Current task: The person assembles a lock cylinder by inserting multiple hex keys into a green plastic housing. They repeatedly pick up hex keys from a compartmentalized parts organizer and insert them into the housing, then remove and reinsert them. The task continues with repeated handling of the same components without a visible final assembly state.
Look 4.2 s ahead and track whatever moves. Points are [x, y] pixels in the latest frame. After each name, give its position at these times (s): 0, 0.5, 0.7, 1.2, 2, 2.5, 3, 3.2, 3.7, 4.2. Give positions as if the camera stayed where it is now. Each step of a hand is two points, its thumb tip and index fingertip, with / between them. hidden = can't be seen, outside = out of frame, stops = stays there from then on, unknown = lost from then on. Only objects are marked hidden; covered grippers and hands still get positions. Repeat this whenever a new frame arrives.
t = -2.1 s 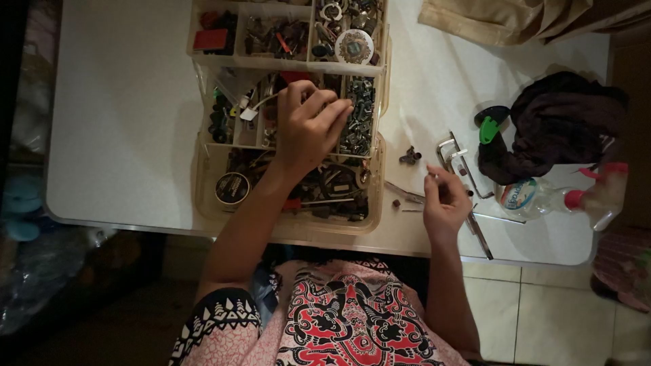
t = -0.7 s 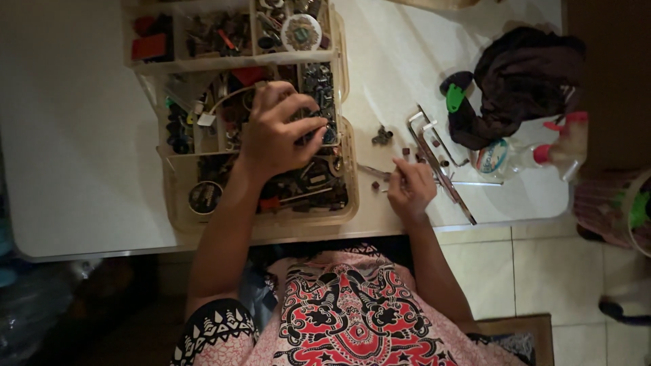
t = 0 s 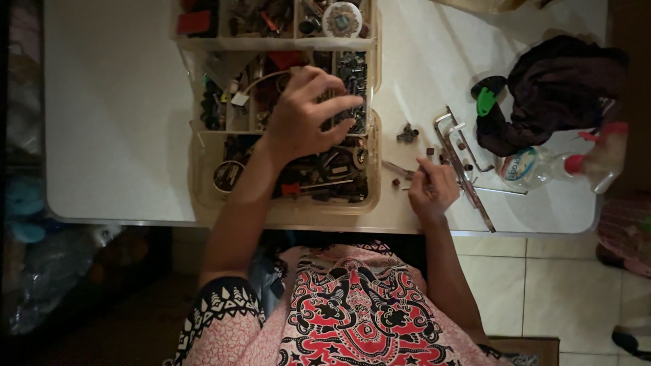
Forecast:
left hand: [349, 121]/[354, 103] [352, 111]/[356, 94] [352, 113]/[351, 88] [351, 119]/[341, 86] [348, 114]/[347, 96] [366, 128]/[371, 108] [359, 131]/[364, 118] [354, 132]/[363, 120] [356, 135]/[366, 122] [366, 144]/[366, 129]
right hand: [424, 168]/[421, 158] [422, 169]/[420, 159] [422, 168]/[419, 158] [422, 168]/[419, 157] [422, 167]/[419, 157] [422, 160]/[422, 149] [408, 141]/[416, 134] [408, 141]/[414, 138] [408, 140]/[417, 136] [405, 138]/[401, 139]

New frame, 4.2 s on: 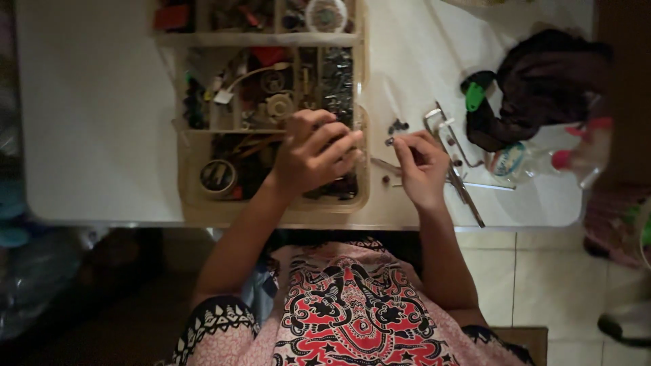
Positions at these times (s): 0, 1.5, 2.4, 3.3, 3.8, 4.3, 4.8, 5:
small silver bolt: [390, 141] [337, 115] hidden hidden hidden hidden hidden hidden
dark-headed metal bolt: [405, 126] [405, 126] [405, 126] hidden hidden [396, 126] [347, 120] [330, 121]
left hand: [357, 150]/[357, 135] [328, 122]/[332, 112] [316, 116]/[329, 117] [329, 147]/[340, 129] [328, 149]/[338, 133] [326, 148]/[327, 134] [314, 144]/[309, 134] [322, 131]/[316, 112]
right hand: [397, 141]/[394, 143] [394, 171]/[392, 161] [401, 168]/[402, 152] [402, 133]/[407, 123] [397, 140]/[405, 135] [396, 130]/[401, 119] [349, 125]/[353, 109] [338, 127]/[339, 117]

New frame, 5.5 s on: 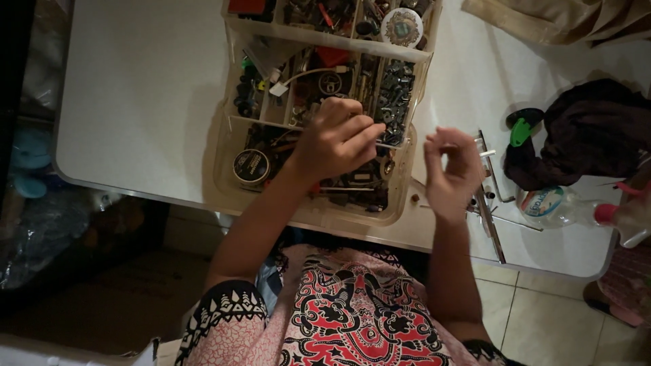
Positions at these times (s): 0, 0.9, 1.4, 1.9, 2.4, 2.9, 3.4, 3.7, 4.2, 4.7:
small metal screw: [442, 148] [442, 148] [442, 148] [442, 148] [434, 149] [426, 150] [416, 152] [403, 150] [373, 125] [376, 126]
left hand: [373, 138]/[380, 125] [368, 135]/[381, 127] [373, 134]/[387, 124] [363, 130]/[388, 121] [368, 124]/[389, 119] [373, 130]/[388, 125] [396, 157]/[406, 147] [384, 155]/[399, 148] [368, 132]/[369, 125] [371, 131]/[371, 124]
right hand: [428, 142]/[440, 133] [441, 196]/[443, 191] [446, 198]/[449, 191] [447, 194]/[449, 188] [442, 170]/[441, 151] [438, 167]/[436, 152] [416, 161]/[435, 155] [405, 160]/[423, 153] [426, 167]/[437, 157] [444, 191]/[453, 183]

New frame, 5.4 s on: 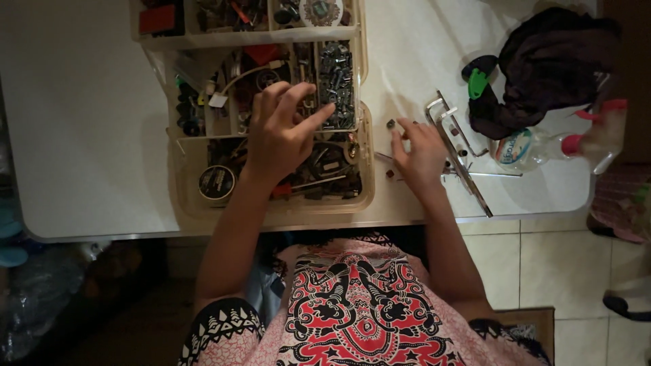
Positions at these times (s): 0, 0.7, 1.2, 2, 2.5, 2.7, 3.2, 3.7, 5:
short hex-head bolt: [391, 124] [373, 123] [355, 122] [327, 108] [328, 111] [327, 112] hidden hidden hidden
left hand: [306, 117]/[329, 105] [305, 124]/[326, 119] [327, 138]/[329, 124] [318, 118]/[316, 106] [323, 117]/[322, 109] [323, 118]/[320, 111] [322, 132]/[328, 113] [331, 134]/[338, 125] [330, 150]/[335, 132]
right hand: [395, 133]/[400, 121] [391, 128]/[389, 120] [359, 131]/[356, 121] [386, 161]/[386, 156] [402, 181]/[399, 170] [402, 181]/[399, 169] [403, 182]/[399, 170] [439, 172]/[446, 162] [383, 177]/[386, 163]

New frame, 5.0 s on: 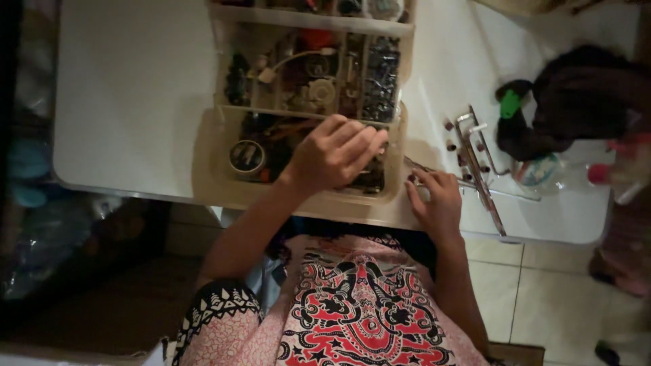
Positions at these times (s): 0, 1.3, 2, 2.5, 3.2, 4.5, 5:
small brown cylindrical cap: [411, 178] [358, 115] hidden hidden hidden hidden hidden
small brown cylindrical cap: [469, 183] [469, 183] [469, 183] [469, 183] [448, 181] hidden hidden
left hand: [373, 148]/[383, 131] [330, 135]/[330, 117] [344, 132]/[360, 105] [373, 148]/[384, 133] [444, 182]/[454, 179] [428, 167]/[455, 156] [427, 173]/[438, 164]
right hand: [410, 185]/[415, 172] [365, 120]/[356, 105] [452, 178]/[461, 162] [476, 184]/[483, 173] [452, 188]/[465, 180] [458, 174]/[465, 169] [458, 173]/[463, 168]

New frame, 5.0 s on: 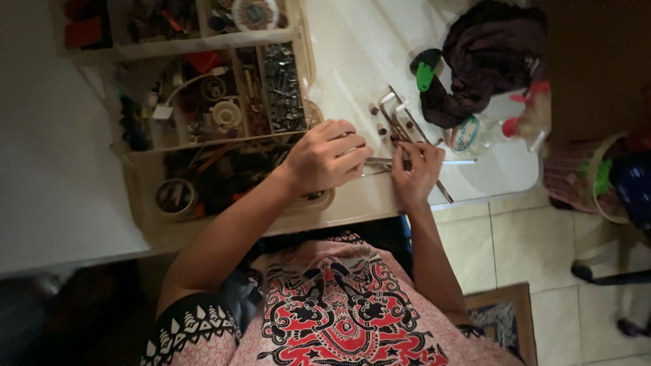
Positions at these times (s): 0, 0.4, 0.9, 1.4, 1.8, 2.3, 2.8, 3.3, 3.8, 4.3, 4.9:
small brown cylindrical cap: hidden hidden [325, 138] [241, 115] hidden hidden hidden hidden hidden hidden hidden
left hand: [361, 161]/[366, 151] [319, 158]/[319, 146] [233, 134]/[221, 116] [233, 139]/[220, 115] [245, 144]/[238, 122] [257, 145]/[259, 125] [264, 145]/[262, 125] [263, 145]/[260, 125] [264, 146]/[259, 124] [270, 154]/[267, 129] [343, 185]/[361, 161]
right hand: [400, 149]/[402, 143] [396, 149]/[397, 145] [330, 144]/[326, 139] [250, 120]/[246, 114] [333, 146]/[328, 130] [374, 155]/[373, 144] [366, 155]/[366, 146] [363, 159]/[364, 146] [362, 156]/[364, 143] [358, 157]/[362, 140] [358, 173]/[364, 154]

